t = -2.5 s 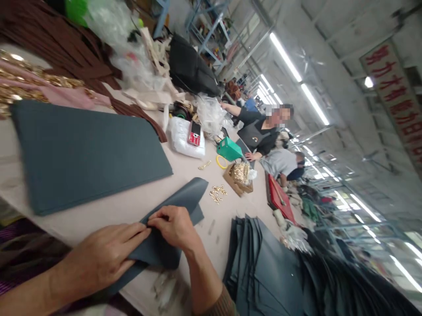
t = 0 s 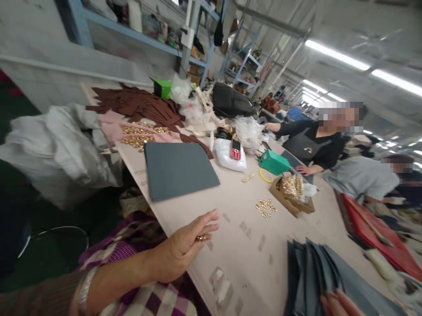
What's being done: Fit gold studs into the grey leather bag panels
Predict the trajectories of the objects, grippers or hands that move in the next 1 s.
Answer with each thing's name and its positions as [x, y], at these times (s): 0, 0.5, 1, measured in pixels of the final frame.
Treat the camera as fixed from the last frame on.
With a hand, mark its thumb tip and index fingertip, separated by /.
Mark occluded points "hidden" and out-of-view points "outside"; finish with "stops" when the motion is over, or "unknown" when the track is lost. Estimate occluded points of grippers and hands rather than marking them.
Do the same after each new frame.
left hand: [204, 240]/[216, 213] [180, 239]/[192, 202] [149, 211]/[153, 206]

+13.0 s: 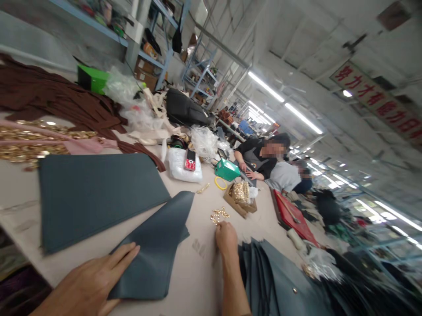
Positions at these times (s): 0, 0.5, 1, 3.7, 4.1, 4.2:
grey leather panel: hidden hidden [141, 251] [264, 284] stops
right hand: [219, 226]/[215, 227] [214, 222]/[213, 228] [133, 242]/[132, 246] [161, 309]/[158, 288] [100, 258]/[85, 263] [104, 244]/[93, 247]

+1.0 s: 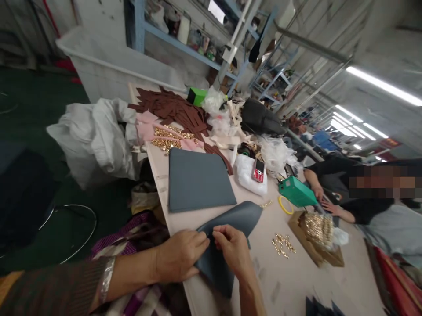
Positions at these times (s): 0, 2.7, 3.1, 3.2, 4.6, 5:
grey leather panel: [226, 244] outside stops
grey leather panel: [198, 180] [198, 180] [198, 180] [198, 180] [186, 228] [199, 227]
left hand: [197, 269]/[211, 246] [220, 235]/[235, 253] [181, 214]/[193, 221] [178, 213]/[187, 219] unknown
right hand: [216, 232]/[213, 234] [242, 314]/[240, 291] [201, 233]/[193, 232] [203, 223]/[196, 222] [186, 212]/[192, 212] [200, 222]/[205, 220]

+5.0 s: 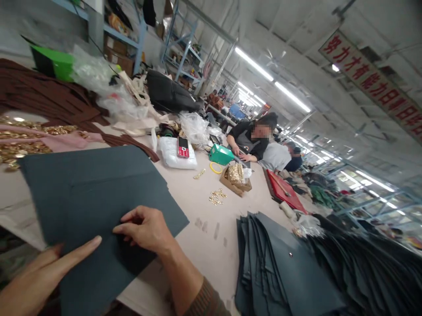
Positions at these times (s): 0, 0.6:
grey leather panel: [113, 235] [169, 233]
right hand: [104, 231]/[120, 223] [179, 214]/[179, 213]

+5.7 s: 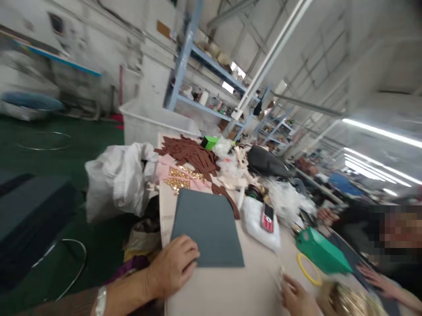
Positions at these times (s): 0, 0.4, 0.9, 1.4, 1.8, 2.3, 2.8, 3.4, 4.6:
grey leather panel: [208, 228] [208, 228] [208, 228] [208, 228] [208, 228] [208, 228] [196, 293] outside outside
strip of gold studs: hidden outside outside outside [197, 313] [172, 278] [141, 275] [149, 295] outside
left hand: [194, 265]/[201, 262] outside/[226, 288] outside outside outside [181, 285]/[178, 292] [160, 271]/[157, 282] [172, 314]/outside outside/[210, 315]

